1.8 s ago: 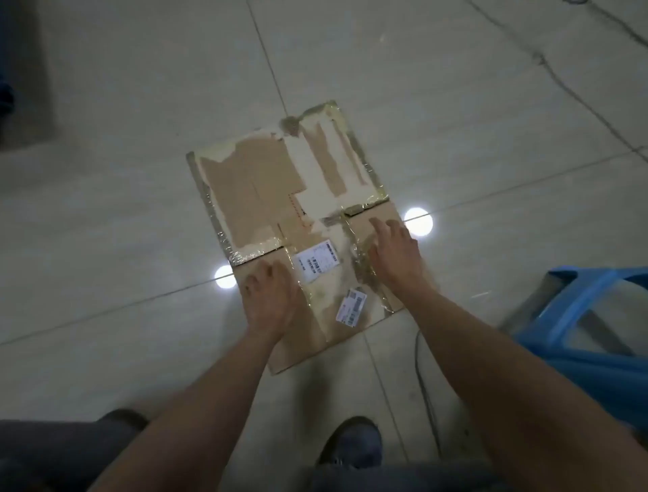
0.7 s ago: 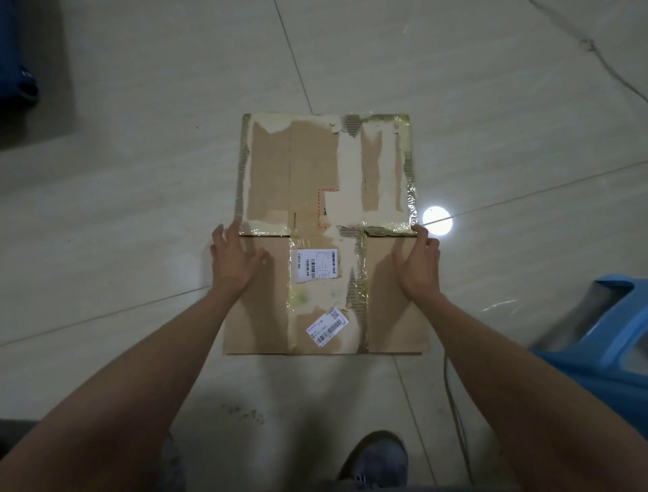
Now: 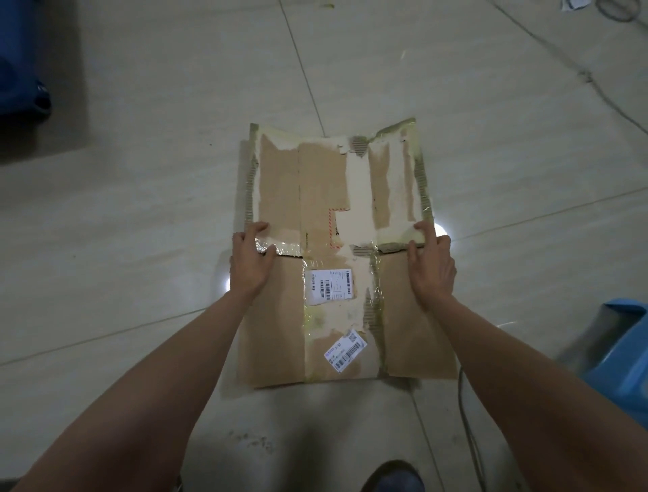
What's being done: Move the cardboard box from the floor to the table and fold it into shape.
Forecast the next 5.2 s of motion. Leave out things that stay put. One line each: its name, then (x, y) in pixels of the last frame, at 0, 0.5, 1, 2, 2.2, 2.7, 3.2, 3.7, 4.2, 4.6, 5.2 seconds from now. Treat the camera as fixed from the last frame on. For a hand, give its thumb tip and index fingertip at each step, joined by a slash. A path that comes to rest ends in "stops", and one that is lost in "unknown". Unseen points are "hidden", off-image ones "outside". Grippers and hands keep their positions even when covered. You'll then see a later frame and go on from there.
brown cardboard box with white labels: (341, 256) (328, 242) hidden hidden hidden hidden hidden hidden hidden hidden hidden
left hand: (270, 248)/(267, 225) (248, 220)/(238, 196) unknown
right hand: (416, 244)/(417, 231) (421, 221)/(432, 202) unknown

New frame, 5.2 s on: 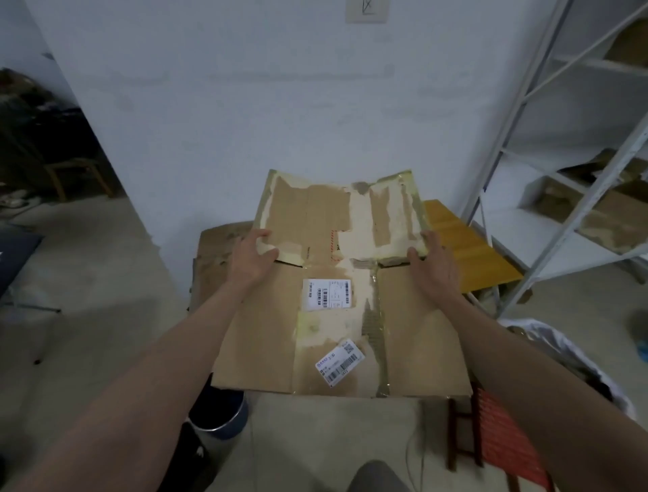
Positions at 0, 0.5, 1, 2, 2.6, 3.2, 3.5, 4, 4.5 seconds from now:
brown cardboard box with white labels: (341, 277) (345, 236) (317, 237) (308, 251) (309, 253) (311, 243) (314, 242) (315, 237) (320, 187)
left hand: (276, 250)/(268, 233) (298, 224)/(289, 214) (277, 234)/(269, 225) (280, 259)/(272, 251) (293, 261)/(280, 254) (354, 227)/(337, 225) (346, 228)/(335, 216) (328, 211)/(322, 195) (293, 133)/(288, 128)
right hand: (413, 247)/(423, 234) (389, 212)/(394, 204) (352, 216)/(356, 209) (351, 244)/(350, 237) (351, 241)/(350, 244) (355, 226)/(345, 234) (352, 229)/(344, 234) (349, 230)/(340, 226) (363, 159)/(358, 157)

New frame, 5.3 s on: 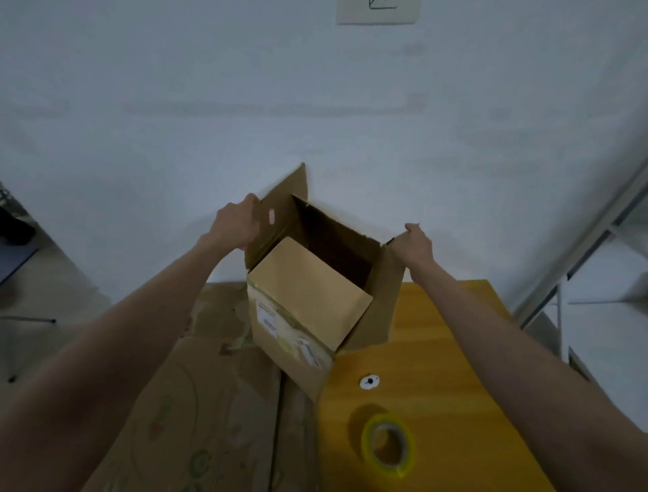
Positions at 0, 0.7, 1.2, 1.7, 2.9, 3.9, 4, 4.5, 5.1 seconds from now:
brown cardboard box with white labels: (317, 284) (369, 291) (441, 302) (451, 300) (454, 304) (442, 303) stops
left hand: (254, 220)/(256, 205) (306, 236)/(302, 226) (379, 255)/(373, 241) (382, 257)/(374, 248) (444, 264)/(438, 228) (429, 287)/(437, 233) (427, 284)/(436, 235) (418, 272)/(442, 232) (401, 259)/(402, 215)
right hand: (401, 243)/(407, 224) (450, 249)/(445, 232) (540, 264)/(536, 244) (554, 276)/(549, 260) (512, 265)/(521, 231) (514, 281)/(532, 257) (513, 282)/(530, 258) (519, 274)/(531, 250) (499, 263)/(513, 232)

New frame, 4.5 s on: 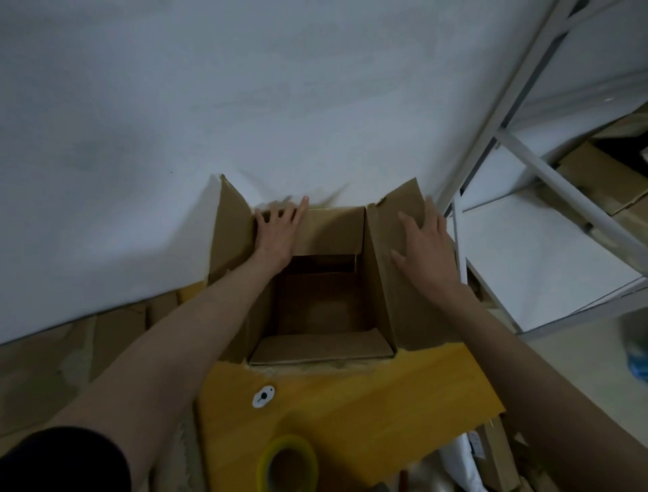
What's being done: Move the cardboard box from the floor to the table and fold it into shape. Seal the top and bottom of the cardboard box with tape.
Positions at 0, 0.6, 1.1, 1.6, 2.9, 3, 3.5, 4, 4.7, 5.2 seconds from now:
brown cardboard box with white labels: (322, 284) (315, 299) (320, 295) (332, 288) (342, 311) (338, 321) stops
yellow tape roll: (288, 467) (288, 467) (288, 467) (288, 467) (288, 467) (288, 467) (288, 467) (290, 465) (260, 471) (244, 442)
left hand: (286, 257)/(302, 197) (230, 280)/(210, 213) (314, 293)/(297, 252) (338, 306)/(310, 263) (306, 330)/(290, 283) (286, 351)/(272, 303) (239, 467)/(234, 418) outside/(234, 463) outside/(227, 470) (185, 468)/(191, 465)
right hand: (392, 249)/(404, 212) (365, 246)/(377, 195) (344, 299)/(353, 266) (355, 278)/(366, 248) (361, 312)/(360, 279) (350, 334)/(351, 298) (306, 469)/(304, 433) outside outside/(264, 485) outside/(234, 470)

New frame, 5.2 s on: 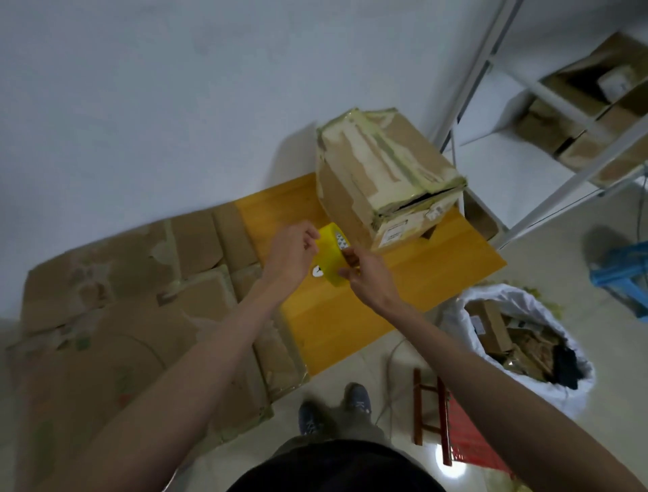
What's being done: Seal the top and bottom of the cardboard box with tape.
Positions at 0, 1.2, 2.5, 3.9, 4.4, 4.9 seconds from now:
brown cardboard box with white labels: (385, 178) (385, 178) (372, 199) (374, 197) (385, 207) (392, 221)
yellow tape roll: (335, 254) (385, 182) (386, 151) (387, 149) (392, 158) (417, 179)
left hand: (312, 245)/(317, 240) (369, 113)/(363, 112) (348, 105)/(350, 106) (350, 122)/(350, 126) (343, 144)/(342, 148) (350, 159)/(351, 163)
right hand: (339, 269)/(340, 255) (387, 170)/(397, 164) (388, 106)/(392, 113) (395, 133)/(402, 112) (400, 151)/(407, 129) (421, 171)/(423, 144)

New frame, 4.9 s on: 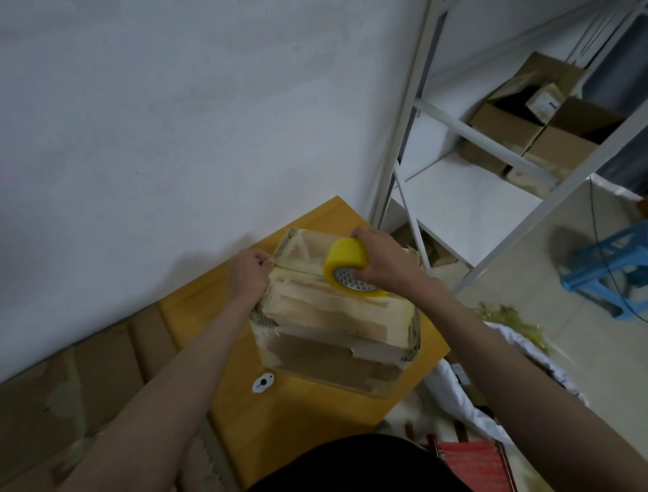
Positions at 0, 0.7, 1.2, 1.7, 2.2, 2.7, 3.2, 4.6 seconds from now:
brown cardboard box with white labels: (339, 307) (344, 319) (346, 307) (346, 305) (347, 307) (343, 308) (347, 306) (350, 302)
yellow tape roll: (353, 268) (357, 286) (353, 279) (368, 275) (394, 284) (393, 284) (410, 281) (438, 300)
left hand: (272, 257)/(275, 261) (277, 288)/(284, 290) (309, 297)/(295, 272) (316, 303)/(292, 275) (327, 304)/(301, 276) (358, 305)/(335, 277) (359, 305)/(336, 275) (435, 323)/(406, 283)
right hand: (351, 273)/(349, 239) (357, 295)/(353, 265) (358, 288)/(351, 258) (373, 285)/(372, 260) (396, 289)/(394, 260) (404, 295)/(408, 267) (413, 294)/(413, 265) (445, 311)/(446, 288)

